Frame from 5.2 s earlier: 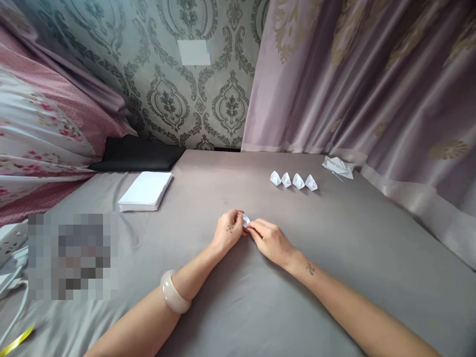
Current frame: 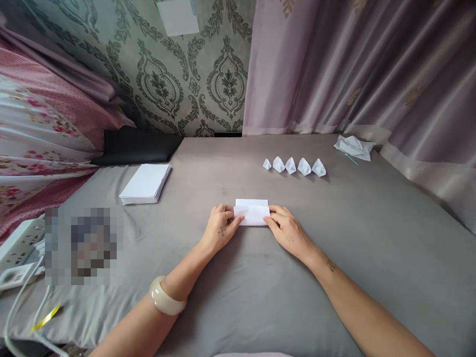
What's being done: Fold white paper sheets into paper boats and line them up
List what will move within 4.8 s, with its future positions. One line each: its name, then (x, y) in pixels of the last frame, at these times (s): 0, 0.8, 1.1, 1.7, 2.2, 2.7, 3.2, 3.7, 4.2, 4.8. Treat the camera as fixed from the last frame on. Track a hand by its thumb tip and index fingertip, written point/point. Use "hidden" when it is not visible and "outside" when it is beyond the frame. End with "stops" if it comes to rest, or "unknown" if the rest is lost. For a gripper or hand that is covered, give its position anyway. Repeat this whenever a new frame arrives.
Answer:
left hand: (242, 218)/(238, 226) (240, 210)/(235, 222) (240, 210)/(235, 221) (240, 210)/(241, 212) (238, 228)/(251, 221) (251, 224)/(248, 222) (247, 219)/(250, 221) (245, 218)/(252, 219) (243, 216)/(253, 212) (246, 216)/(252, 216)
right hand: (267, 218)/(265, 227) (267, 207)/(271, 220) (267, 207)/(270, 219) (267, 208)/(266, 209) (253, 218)/(257, 210) (271, 216)/(263, 211) (272, 220)/(261, 208) (267, 204)/(265, 196) (272, 214)/(267, 207) (271, 218)/(258, 210)

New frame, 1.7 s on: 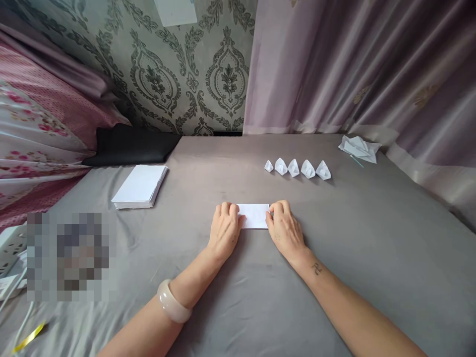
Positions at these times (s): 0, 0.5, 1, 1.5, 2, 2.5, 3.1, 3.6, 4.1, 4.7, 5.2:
left hand: (240, 216)/(241, 217) (238, 235)/(251, 227) (252, 232)/(248, 228) (248, 226)/(251, 227) (246, 225)/(253, 225) (243, 223)/(254, 218) (247, 223)/(253, 223) (249, 225)/(249, 227) (248, 216)/(245, 225) stops
right hand: (269, 213)/(268, 214) (254, 224)/(258, 216) (273, 222)/(265, 217) (275, 227)/(263, 214) (269, 210)/(267, 200) (274, 220)/(269, 212) (274, 225)/(260, 216) (266, 224)/(263, 227) (265, 214)/(270, 223) stops

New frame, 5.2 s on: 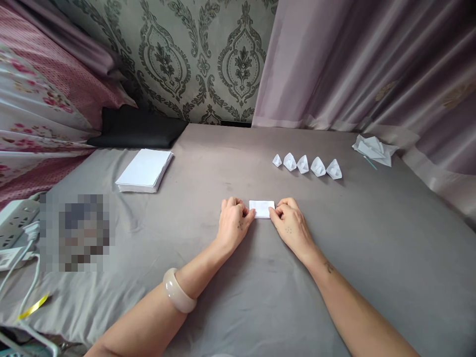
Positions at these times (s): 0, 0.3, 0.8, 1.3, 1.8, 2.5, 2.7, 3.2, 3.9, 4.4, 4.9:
left hand: (252, 211)/(247, 219) (252, 211)/(248, 220) (255, 219)/(257, 221) (242, 234)/(256, 220) (251, 217)/(249, 213) (247, 217)/(253, 220) (246, 216)/(252, 218) (248, 225)/(255, 222) (250, 220)/(253, 221) stops
right hand: (271, 209)/(276, 220) (271, 209)/(277, 220) (272, 211)/(265, 209) (262, 236)/(255, 216) (272, 221)/(271, 216) (278, 217)/(268, 204) (271, 220)/(260, 216) (273, 226)/(261, 220) (271, 222)/(265, 224) (271, 215)/(272, 223) (271, 215)/(272, 222)

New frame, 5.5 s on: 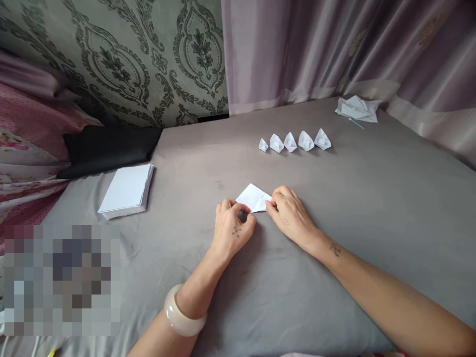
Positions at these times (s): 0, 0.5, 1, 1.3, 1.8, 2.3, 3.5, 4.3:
left hand: (248, 215)/(251, 213) (250, 211)/(248, 213) (252, 213)/(261, 211) (253, 220)/(259, 216) (243, 222)/(255, 220) (241, 201)/(238, 199) (252, 223)/(256, 223) (246, 210)/(246, 214)
right hand: (268, 202)/(272, 209) (269, 201)/(271, 208) (271, 201)/(275, 207) (266, 224)/(256, 208) (260, 236)/(259, 211) (268, 228)/(266, 210) (273, 213)/(256, 215) (270, 216)/(262, 222)

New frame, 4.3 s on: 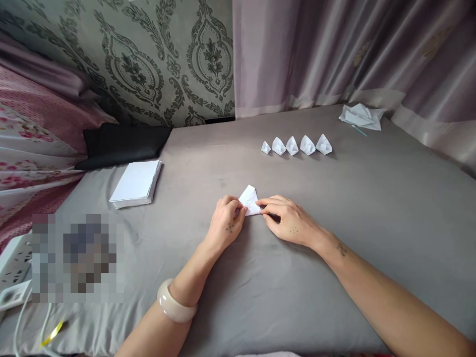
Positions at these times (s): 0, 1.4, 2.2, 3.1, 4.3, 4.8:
white paper sheet: (250, 201) (249, 199) (249, 199) (245, 201) (250, 206) (255, 210)
left hand: (245, 207)/(245, 211) (245, 206)/(243, 210) (243, 205)/(242, 210) (252, 225)/(254, 221) (246, 211)/(240, 205) (249, 212)/(246, 207)
right hand: (267, 214)/(259, 219) (273, 214)/(253, 210) (273, 216)/(253, 212) (269, 215)/(251, 204) (256, 202)/(257, 198) (266, 208)/(254, 196)

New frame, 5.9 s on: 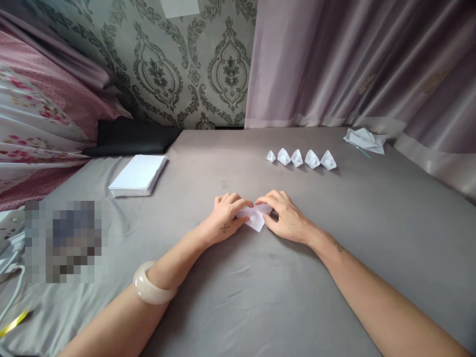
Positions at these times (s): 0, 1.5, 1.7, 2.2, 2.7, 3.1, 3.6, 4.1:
white paper sheet: (255, 215) (255, 216) (254, 215) (256, 215) (257, 216) (256, 217) (259, 228) (263, 204)
left hand: (247, 217)/(254, 209) (239, 225)/(242, 227) (242, 234)/(241, 237) (250, 218)/(239, 231) (248, 217)/(245, 210) (253, 219)/(247, 213) (257, 222)/(255, 220) (255, 206)/(256, 208)
right hand: (267, 215)/(255, 206) (274, 218)/(263, 219) (270, 221)/(260, 218) (264, 216)/(265, 222) (267, 212)/(257, 196) (263, 216)/(253, 200) (267, 223)/(261, 219) (275, 206)/(269, 211)

